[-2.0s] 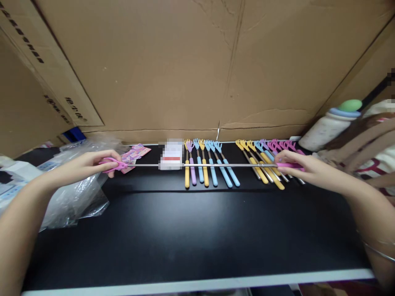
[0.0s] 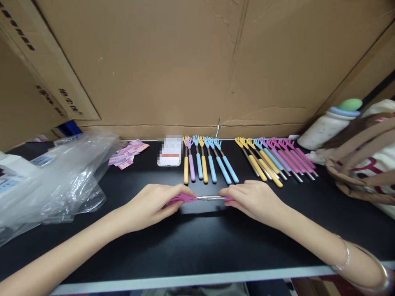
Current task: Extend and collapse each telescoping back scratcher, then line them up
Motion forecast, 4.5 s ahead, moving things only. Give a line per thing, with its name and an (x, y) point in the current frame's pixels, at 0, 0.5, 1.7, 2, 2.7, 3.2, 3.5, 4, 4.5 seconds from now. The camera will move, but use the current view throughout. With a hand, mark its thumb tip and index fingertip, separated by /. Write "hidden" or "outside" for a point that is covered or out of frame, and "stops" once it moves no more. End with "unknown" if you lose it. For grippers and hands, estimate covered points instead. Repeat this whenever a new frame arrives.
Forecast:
pink telescoping back scratcher: (213, 198) (206, 170) (203, 157) (204, 154) (193, 141) (213, 161) (214, 171) (211, 179) (216, 194)
left hand: (179, 202)/(192, 198) (146, 173)/(155, 171) (113, 158)/(118, 157) (109, 153)/(114, 152) (63, 133)/(55, 130) (144, 158)/(140, 153) (161, 178)/(162, 166) (165, 186)/(169, 174) (182, 206)/(192, 199)
right hand: (225, 198)/(224, 195) (253, 174)/(249, 171) (281, 163)/(276, 160) (285, 159)/(282, 156) (300, 147)/(301, 142) (268, 164)/(267, 159) (256, 172)/(254, 169) (247, 179)/(245, 178) (231, 193)/(230, 188)

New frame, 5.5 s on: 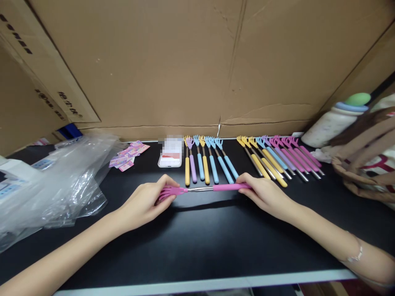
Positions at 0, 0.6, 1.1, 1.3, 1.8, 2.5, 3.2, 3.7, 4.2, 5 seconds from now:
pink telescoping back scratcher: (209, 188) (207, 192) (209, 188) (210, 188) (209, 190) (210, 193) (200, 163) (207, 149) (207, 142) (199, 142)
left hand: (172, 195)/(175, 189) (174, 195)/(175, 191) (176, 193)/(177, 186) (177, 194)/(177, 187) (179, 196)/(179, 189) (180, 196)/(184, 191) (141, 163)/(143, 159) (108, 152)/(110, 149) (95, 142)/(95, 138) (91, 135)/(97, 136)
right hand: (240, 187)/(241, 189) (236, 193)/(240, 196) (239, 190)/(239, 188) (240, 190)/(240, 188) (239, 191)/(238, 188) (234, 196)/(227, 189) (260, 166)/(255, 164) (300, 147)/(294, 145) (319, 139)/(317, 136) (317, 137)/(327, 138)

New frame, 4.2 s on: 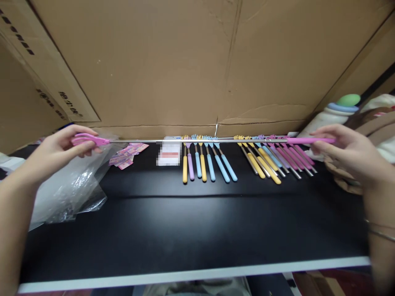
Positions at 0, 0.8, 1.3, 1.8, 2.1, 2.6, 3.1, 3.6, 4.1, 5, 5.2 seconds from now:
pink telescoping back scratcher: (204, 141) (196, 141) (194, 144) (204, 160) (205, 160) (203, 168) (208, 176) (206, 181) (205, 179) (205, 184) (205, 184)
left hand: (96, 140)/(95, 136) (92, 133)/(97, 135) (87, 137)/(90, 133) (149, 165)/(147, 157) (147, 165)/(143, 157) (154, 172)/(154, 164) (167, 180)/(168, 174) (171, 188)/(174, 181) (169, 183)/(172, 175) (171, 183)/(175, 182) (172, 183)/(176, 182)
right hand: (310, 138)/(310, 135) (308, 135)/(318, 136) (315, 140)/(320, 143) (267, 155)/(266, 157) (268, 161)/(268, 159) (254, 166)/(255, 172) (246, 177)/(244, 176) (239, 183)/(234, 181) (238, 183)/(232, 179) (235, 185)/(233, 181) (236, 186)/(233, 182)

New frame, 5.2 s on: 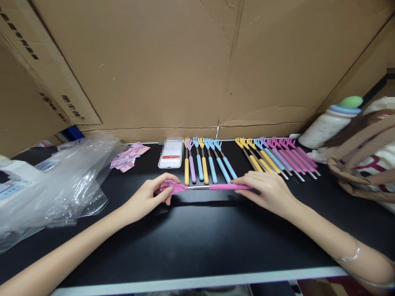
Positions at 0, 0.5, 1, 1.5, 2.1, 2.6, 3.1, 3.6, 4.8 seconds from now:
pink telescoping back scratcher: (207, 187) (210, 197) (215, 184) (238, 149) (239, 159) (238, 163) (237, 163) (235, 163) (232, 161)
left hand: (174, 187)/(177, 185) (176, 192)/(182, 193) (174, 192)/(178, 184) (170, 188)/(177, 188) (169, 188)/(177, 191) stops
right hand: (238, 189)/(236, 185) (227, 198)/(224, 193) (233, 188)/(230, 184) (241, 153)/(239, 146) (240, 158)/(240, 155) (238, 162)/(238, 158) (231, 164)/(229, 159) (229, 162)/(227, 160) (253, 154)/(250, 154)

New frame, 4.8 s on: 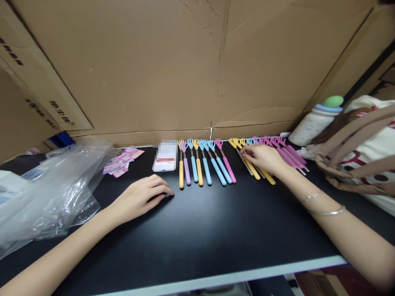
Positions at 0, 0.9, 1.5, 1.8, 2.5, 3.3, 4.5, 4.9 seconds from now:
yellow telescoping back scratcher: (242, 159) (242, 158) (236, 160) (236, 159) (236, 160) (235, 160) (209, 170) (196, 201)
left hand: (162, 194)/(171, 195) (162, 194)/(171, 196) (162, 194)/(171, 196) (162, 193)/(170, 195) (159, 191)/(166, 197) (159, 192)/(167, 198) (161, 193)/(167, 199) (170, 210)/(178, 220)
right hand: (246, 153)/(243, 154) (237, 159)/(236, 159) (233, 162)/(230, 161) (234, 162)/(233, 159) (241, 163)/(231, 162) (241, 165)/(229, 162) (227, 182)/(214, 190) (204, 215)/(202, 223)

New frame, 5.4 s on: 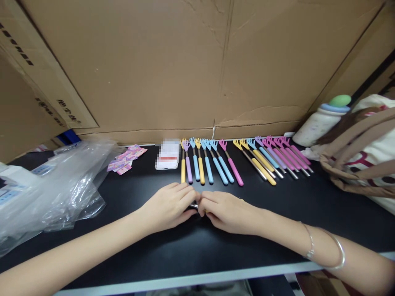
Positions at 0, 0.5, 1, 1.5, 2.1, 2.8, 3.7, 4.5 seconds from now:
yellow telescoping back scratcher: (196, 206) (192, 202) (191, 199) (185, 189) (188, 191) (188, 192) (189, 190) (187, 180)
left hand: (196, 208)/(194, 205) (186, 202)/(189, 201) (178, 199)/(179, 199) (173, 190)/(174, 189) (173, 192)/(172, 192) (173, 193)/(174, 192) (175, 192)/(174, 192) (173, 183)/(177, 177)
right hand: (210, 210)/(201, 216) (209, 200)/(203, 204) (221, 194)/(217, 192) (228, 188)/(231, 187) (223, 190)/(222, 187) (222, 192)/(221, 189) (221, 187)/(219, 186) (218, 181)/(213, 178)

